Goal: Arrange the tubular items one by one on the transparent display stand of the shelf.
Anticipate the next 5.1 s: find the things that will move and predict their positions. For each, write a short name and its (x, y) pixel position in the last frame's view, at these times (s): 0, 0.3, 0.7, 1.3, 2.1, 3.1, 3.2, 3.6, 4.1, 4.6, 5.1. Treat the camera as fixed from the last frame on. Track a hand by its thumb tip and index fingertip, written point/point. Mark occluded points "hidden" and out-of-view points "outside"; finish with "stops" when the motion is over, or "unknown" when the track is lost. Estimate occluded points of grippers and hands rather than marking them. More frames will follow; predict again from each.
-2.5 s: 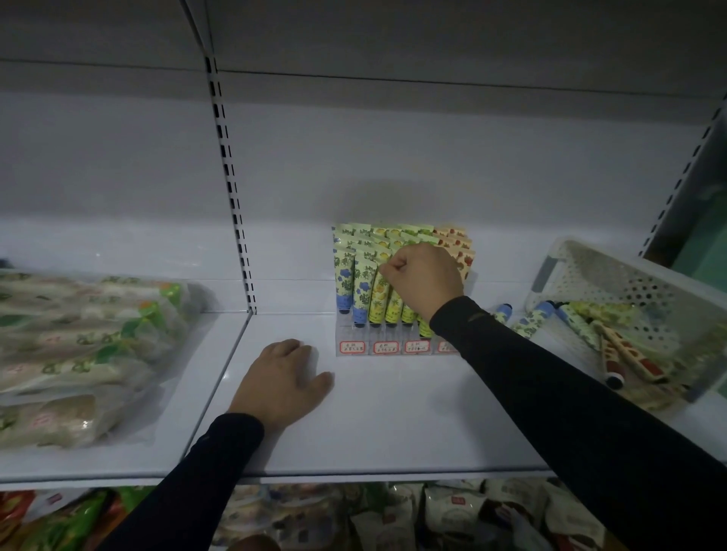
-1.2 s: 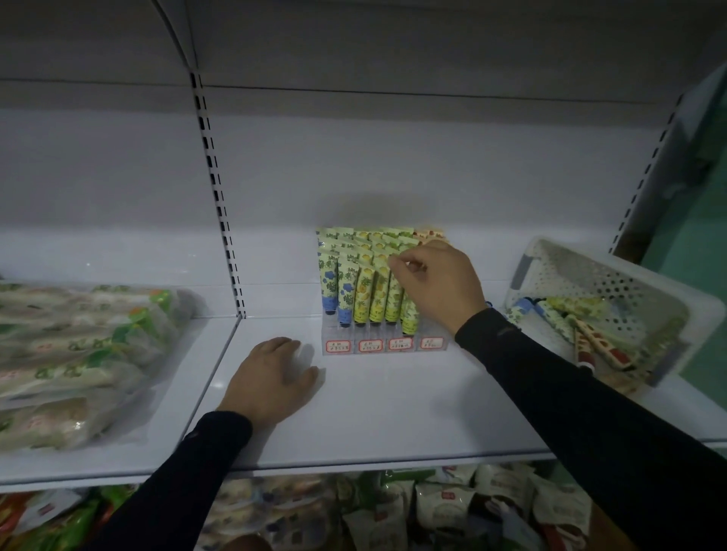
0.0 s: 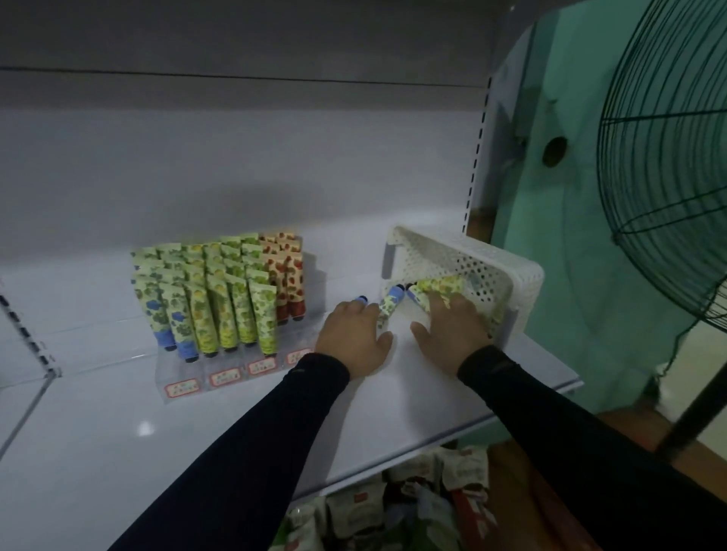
red and cream patterned tube: hidden hidden (418, 320) (413, 328) (354, 363) (338, 331) (324, 324) (300, 290) (286, 302) stops
red and cream patterned tube: hidden hidden hidden (410, 306) (332, 369) (238, 416) (241, 429) (256, 421) stops
blue and pale green floral tube: (389, 304) (389, 304) (390, 303) (383, 323) (314, 359) (218, 420) (234, 410) (253, 402) (259, 397) stops
blue and pale green floral tube: (360, 302) (363, 300) (363, 326) (362, 374) (315, 419) hidden hidden hidden hidden hidden hidden
left hand: (388, 330)/(373, 311) (389, 320)/(372, 306) (389, 319)/(369, 310) (383, 323)/(381, 307) (346, 375)/(342, 357) (247, 445)/(251, 406) (249, 442)/(255, 403) (261, 434)/(262, 375) (258, 437)/(252, 372) (260, 435)/(261, 380) (259, 436)/(260, 382)
right hand: (414, 322)/(435, 292) (430, 330)/(434, 306) (418, 329)/(426, 334) (407, 313)/(417, 298) (332, 322)/(346, 323) (325, 300)/(335, 321) (321, 293)/(325, 307) (306, 257)/(305, 264) (283, 273)/(287, 281) (280, 268)/(290, 285) (274, 268)/(292, 284)

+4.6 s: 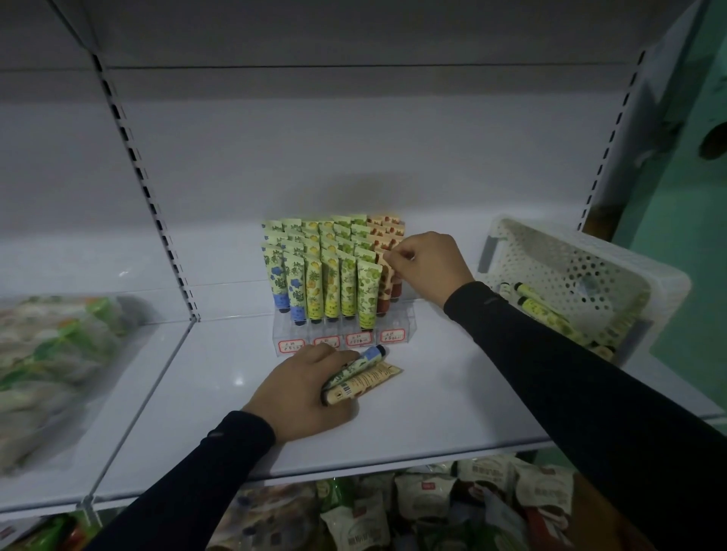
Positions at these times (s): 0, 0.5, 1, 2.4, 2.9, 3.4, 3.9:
red and cream patterned tube: (362, 383) (363, 384) (363, 383) (420, 275) (400, 277) stops
left hand: (356, 399)/(358, 351) (355, 400)/(357, 353) (355, 402)/(357, 355) (347, 374)/(346, 366) (346, 374)/(349, 364) (345, 374)/(348, 363) (354, 386)/(349, 367)
right hand: (386, 249)/(392, 266) (380, 249)/(393, 266) (396, 230)/(420, 268) (435, 247)/(432, 251) (408, 250)/(409, 262) (407, 253)/(411, 267) (404, 255)/(406, 259)

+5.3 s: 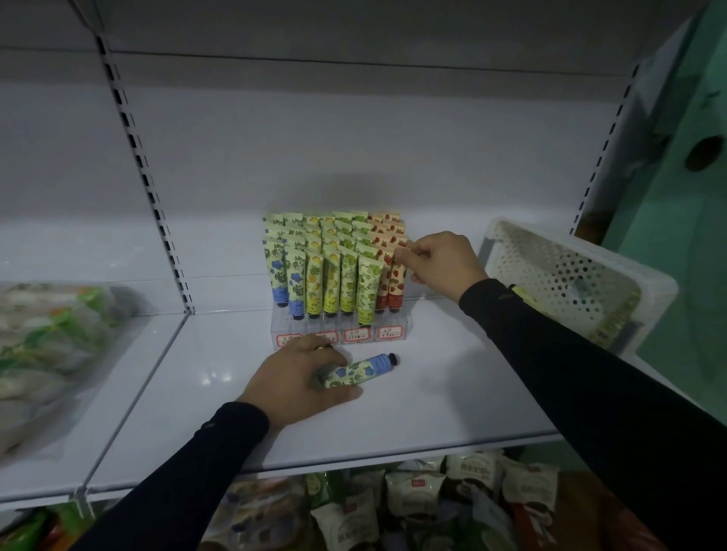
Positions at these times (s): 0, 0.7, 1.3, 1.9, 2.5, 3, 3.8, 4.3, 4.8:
blue and pale green floral tube: (360, 371) (338, 374) (327, 282) (269, 272) (275, 288) stops
blue and pale green floral tube: hidden hidden (233, 362) (227, 364) (228, 365) (228, 365) (229, 365) (227, 363) (278, 332)
left hand: (357, 389)/(348, 364) (352, 400)/(346, 371) (253, 346)/(233, 308) (248, 341)/(239, 324) (248, 342)/(240, 325) (250, 342)/(241, 325) (248, 343)/(242, 325) (240, 335)/(237, 321) (254, 322)/(241, 317)
right hand: (397, 247)/(414, 270) (344, 377)/(345, 370) (318, 274)/(336, 269) (272, 224)/(282, 243) (270, 246)/(290, 261) (278, 248)/(297, 260) (279, 245)/(294, 260) (265, 263)/(285, 290) (305, 325)/(301, 319)

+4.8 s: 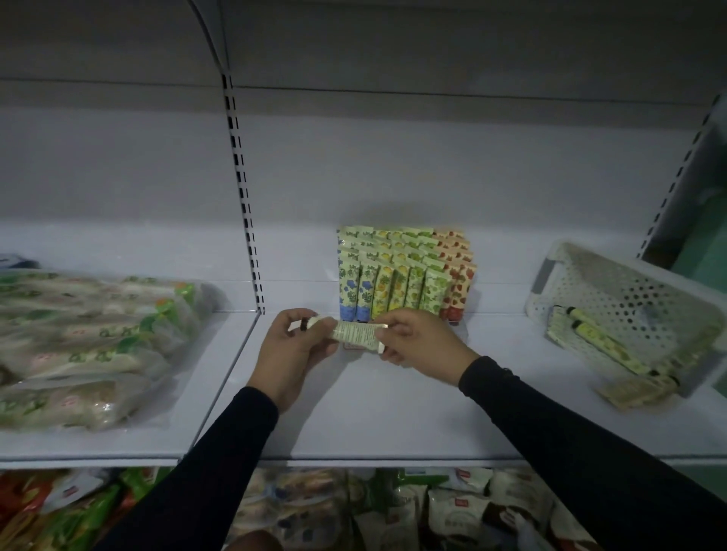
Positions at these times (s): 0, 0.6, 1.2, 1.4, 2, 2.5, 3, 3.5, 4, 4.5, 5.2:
blue and pale green floral tube: (350, 334) (389, 320) (383, 290) (367, 293) (349, 305) stops
yellow-green patterned tube: (608, 347) (608, 347) (608, 347) (608, 347) (608, 347) (608, 347) (608, 347) (608, 347) (608, 347) (593, 340) (573, 331)
yellow-green patterned tube: (591, 324) (591, 324) (591, 324) (591, 324) (591, 324) (591, 324) (591, 324) (591, 324) (591, 324) (581, 322) (567, 319)
blue and pale green floral tube: (558, 325) (558, 325) (558, 325) (558, 325) (558, 325) (558, 325) (558, 325) (558, 325) (558, 325) (558, 325) (559, 310)
left hand: (330, 323)/(316, 318) (367, 325)/(376, 346) (339, 369)/(315, 364) (337, 373)/(313, 359) (336, 373)/(311, 354) (337, 372)/(311, 354) (337, 373)/(311, 354) (337, 372)/(310, 358) (352, 365)/(338, 343) (540, 371)/(521, 331) (551, 330)/(549, 314)
right hand: (376, 329)/(371, 324) (416, 305)/(414, 307) (400, 264)/(400, 271) (379, 263)/(379, 272) (354, 277)/(358, 287) (354, 275)/(362, 290) (350, 274)/(362, 286) (348, 263)/(360, 283) (439, 298)/(439, 303) (576, 326)/(585, 316) (577, 329)/(584, 334)

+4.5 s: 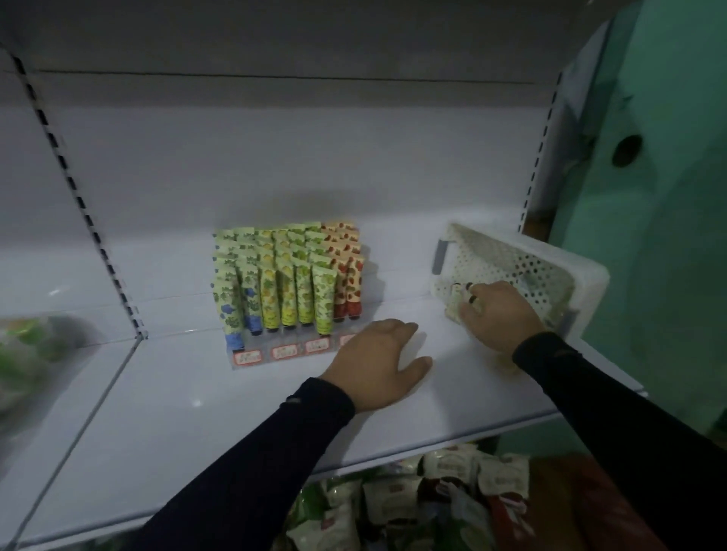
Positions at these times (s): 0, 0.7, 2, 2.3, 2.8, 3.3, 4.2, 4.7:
yellow-green patterned tube: (485, 312) (471, 306) (381, 347) (360, 352) (314, 327) (272, 301) (285, 307) (288, 306)
yellow-green patterned tube: (477, 295) (468, 291) (342, 377) (258, 390) (190, 382) stops
blue and pale green floral tube: (456, 301) (455, 288) (325, 342) (243, 358) (171, 356) (179, 357) stops
left hand: (429, 355)/(413, 317) (450, 309)/(448, 294) (345, 360)/(339, 334) (264, 370)/(267, 346) (195, 368)/(194, 353) (202, 370)/(198, 356) stops
right hand: (465, 303)/(475, 292) (473, 305)/(480, 308) (388, 348)/(381, 336) (356, 321)/(351, 314) (301, 280)/(298, 285) (273, 266)/(276, 279) (289, 277)/(295, 297) (290, 270)/(306, 286)

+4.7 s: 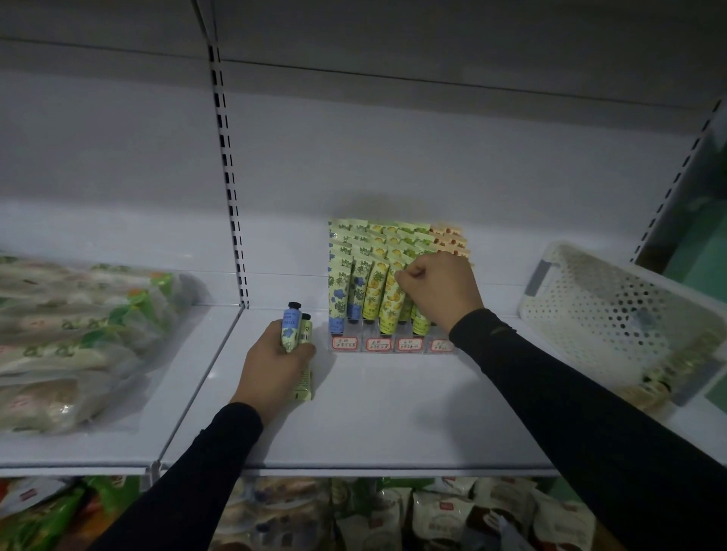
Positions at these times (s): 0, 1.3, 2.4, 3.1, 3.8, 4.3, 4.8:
yellow-green patterned tube: (392, 301) (391, 304) hidden (390, 316) stops
yellow-green patterned tube: (304, 357) (302, 355) (356, 316) (388, 293) (374, 300) stops
blue and pale green floral tube: (290, 331) (284, 329) (308, 343) (286, 335) stops
left hand: (308, 347)/(309, 334) (308, 344)/(300, 341) (326, 324)/(332, 347) (301, 328)/(298, 346) (304, 333)/(295, 357) stops
right hand: (402, 266)/(413, 284) (387, 270)/(399, 292) (376, 303)/(367, 311) (406, 264)/(400, 273) (382, 265)/(397, 295) (379, 269)/(389, 288) (380, 268)/(399, 292)

